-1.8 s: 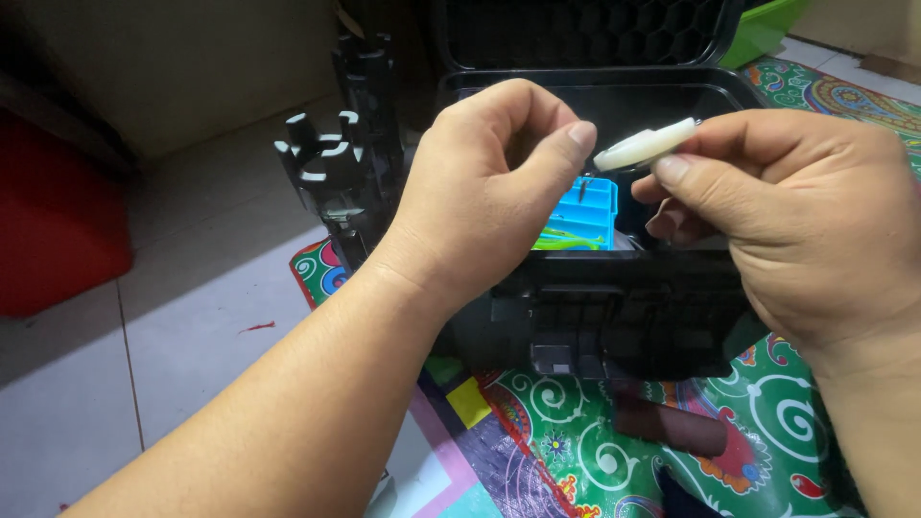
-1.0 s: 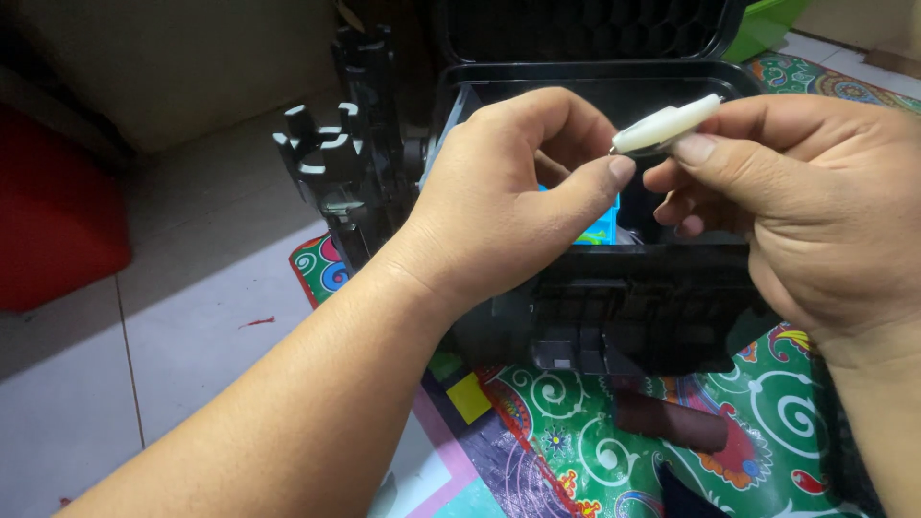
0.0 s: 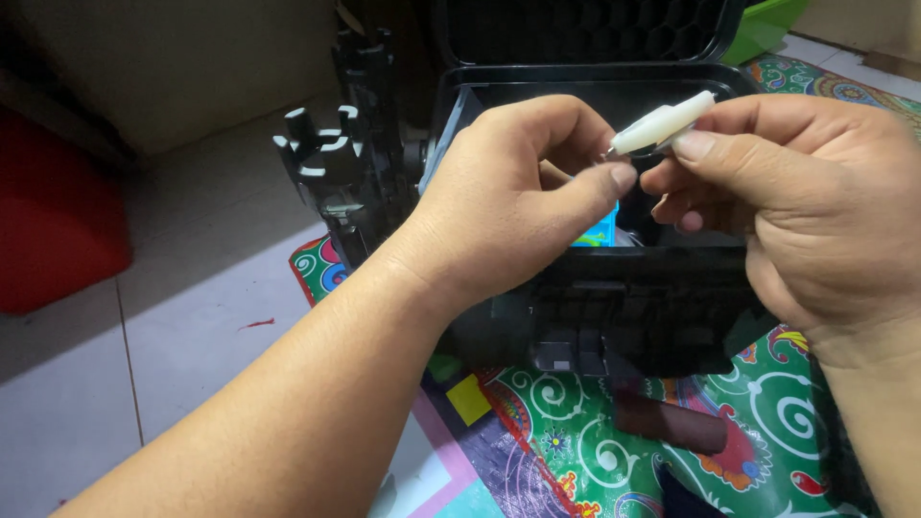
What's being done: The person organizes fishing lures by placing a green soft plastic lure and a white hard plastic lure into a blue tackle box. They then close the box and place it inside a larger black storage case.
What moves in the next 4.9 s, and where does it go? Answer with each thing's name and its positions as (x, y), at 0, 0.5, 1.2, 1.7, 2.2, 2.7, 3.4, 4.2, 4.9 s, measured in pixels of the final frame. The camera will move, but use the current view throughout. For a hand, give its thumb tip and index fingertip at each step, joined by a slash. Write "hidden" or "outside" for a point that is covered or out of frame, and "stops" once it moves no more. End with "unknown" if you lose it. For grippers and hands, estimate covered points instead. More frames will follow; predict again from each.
larger white fishing lure: (662, 124) (666, 120) (645, 144) (635, 151) (626, 139) (664, 127) hidden hidden hidden
left hand: (616, 184)/(609, 175) (584, 172)/(594, 191) (631, 194)/(629, 177) (605, 182)/(599, 167) (595, 187)/(596, 152) (575, 189)/(581, 126) (520, 170)/(522, 149) (524, 178)/(526, 154) (529, 181)/(536, 165)
right hand: (700, 142)/(668, 128) (706, 134)/(673, 125) (670, 156)/(640, 152) (658, 174)/(618, 143) (662, 137)/(619, 162) (676, 137)/(647, 145) (590, 192)/(583, 187) (597, 187)/(600, 192) (582, 203)/(580, 197)

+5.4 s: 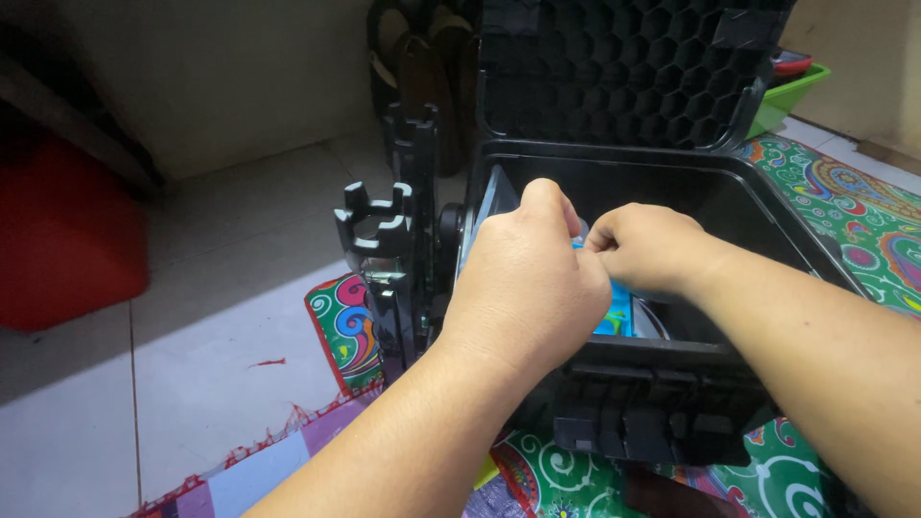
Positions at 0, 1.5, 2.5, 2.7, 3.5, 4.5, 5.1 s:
small white fishing lure: hidden (680, 249) (674, 252) (671, 251) (658, 239) (648, 228) (659, 234)
left hand: (568, 256)/(567, 239) (653, 270)/(645, 285) (673, 278)/(659, 263) (669, 272)/(656, 265) (650, 253)/(635, 260) (653, 261)/(642, 208) (651, 246)/(642, 236)
right hand: (599, 269)/(601, 269) (726, 251)/(692, 195) (685, 274)/(690, 188) (680, 270)/(688, 187) (666, 269)/(680, 183) (679, 251)/(691, 184) (730, 246)/(670, 215)

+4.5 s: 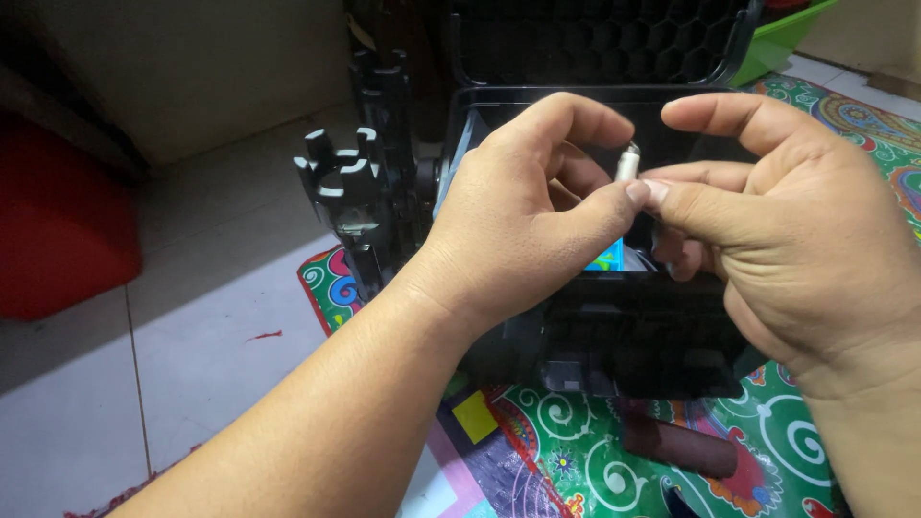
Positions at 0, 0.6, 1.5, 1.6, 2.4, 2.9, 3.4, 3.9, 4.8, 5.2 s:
small white fishing lure: (627, 165) (639, 171) (646, 172) stops
left hand: (631, 197)/(619, 142) (627, 180)/(620, 171) (633, 194)/(630, 178) (633, 194)/(630, 178) (636, 196)/(631, 180) (644, 200)/(632, 184) (651, 203)/(635, 190) (633, 201)/(633, 181) (633, 197)/(628, 191) (636, 201)/(629, 183)
right hand: (663, 189)/(674, 117) (716, 179)/(653, 152) (654, 197)/(634, 186) (655, 195)/(635, 185) (650, 197)/(634, 187) (645, 205)/(625, 199) (647, 207)/(631, 196) (657, 197)/(637, 188) (649, 201)/(634, 192) (648, 197)/(636, 188)

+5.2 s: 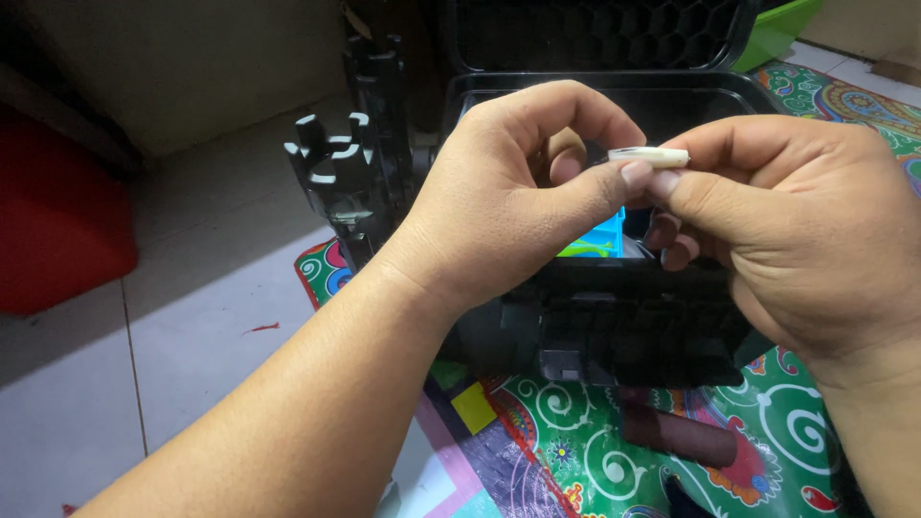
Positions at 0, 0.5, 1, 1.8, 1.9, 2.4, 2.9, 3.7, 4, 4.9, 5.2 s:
small white fishing lure: (649, 157) (646, 157) (655, 154) (653, 155) (653, 154) (630, 147) (632, 146) (627, 144) (621, 140) (613, 142) hidden
left hand: (642, 180)/(635, 161) (645, 174)/(633, 171) (635, 169)/(630, 166) (621, 176)/(620, 167) (626, 184)/(623, 162) (622, 174)/(614, 161) (633, 156)/(619, 170) (632, 155)/(615, 158) (624, 167)/(608, 153) (556, 178)/(547, 147) (567, 192)/(557, 161)
right hand: (653, 177)/(641, 169) (657, 180)/(642, 174) (673, 173)/(649, 172) (670, 177)/(651, 171) (671, 174)/(653, 169) (683, 162)/(664, 131) (682, 144)/(658, 141) (695, 146)/(664, 137) (684, 126)/(642, 142) (628, 154)/(613, 149) (600, 190)/(597, 171)

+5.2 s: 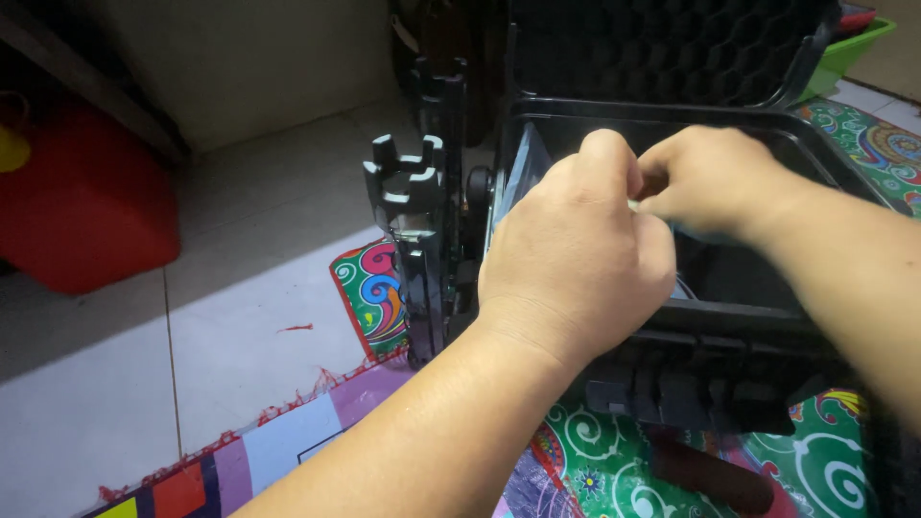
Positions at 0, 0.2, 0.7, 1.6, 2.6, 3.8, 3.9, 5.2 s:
blue tackle box with clear lid: (678, 267) (678, 267) (678, 267) (670, 241) (650, 224) (887, 305) (862, 405) (735, 371)
left hand: (628, 224)/(620, 193) (627, 224)/(621, 196) (631, 212)/(641, 181) (642, 261)/(608, 263) (655, 261)/(606, 262) (599, 209)/(636, 215) (623, 267)/(650, 254) (689, 431)/(572, 228)
right hand: (645, 218)/(641, 199) (623, 225)/(630, 215) (661, 198)/(653, 197) (638, 213)/(641, 243) (637, 214)/(645, 220) (776, 288)/(758, 204) (778, 341)/(763, 255) (784, 297)/(744, 302)

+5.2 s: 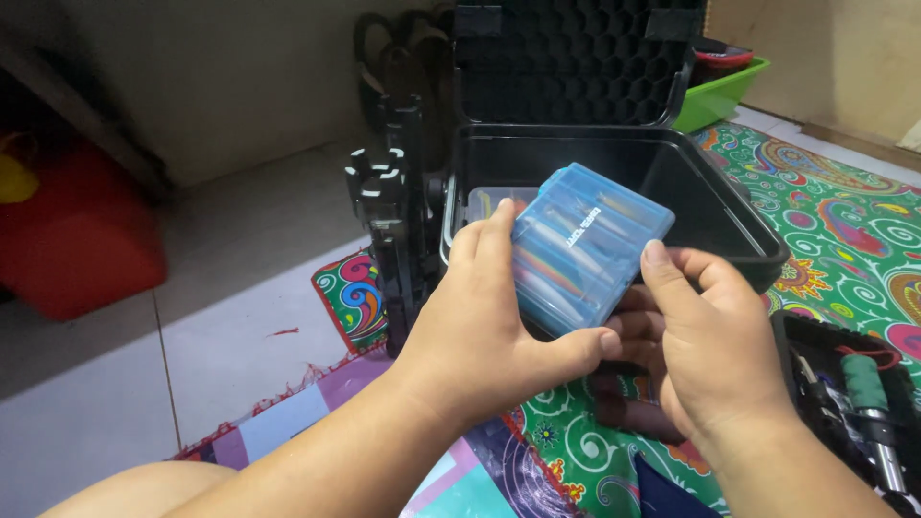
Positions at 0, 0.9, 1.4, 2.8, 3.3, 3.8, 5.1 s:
blue tackle box with clear lid: (586, 250) (598, 265) (602, 266) (569, 266) (569, 269) (571, 271) (570, 277)
left hand: (598, 339)/(507, 205) (625, 364)/(518, 230) (630, 365)/(523, 227) (459, 223)/(477, 220) (462, 216)/(478, 215) (462, 219)/(477, 218) (466, 222)/(476, 224)
right hand: (665, 246)/(645, 259) (633, 259)/(611, 272) (652, 263)/(618, 288) (636, 280)/(614, 318) (679, 279)/(670, 267) (646, 284)/(641, 247) (583, 327)/(580, 281)

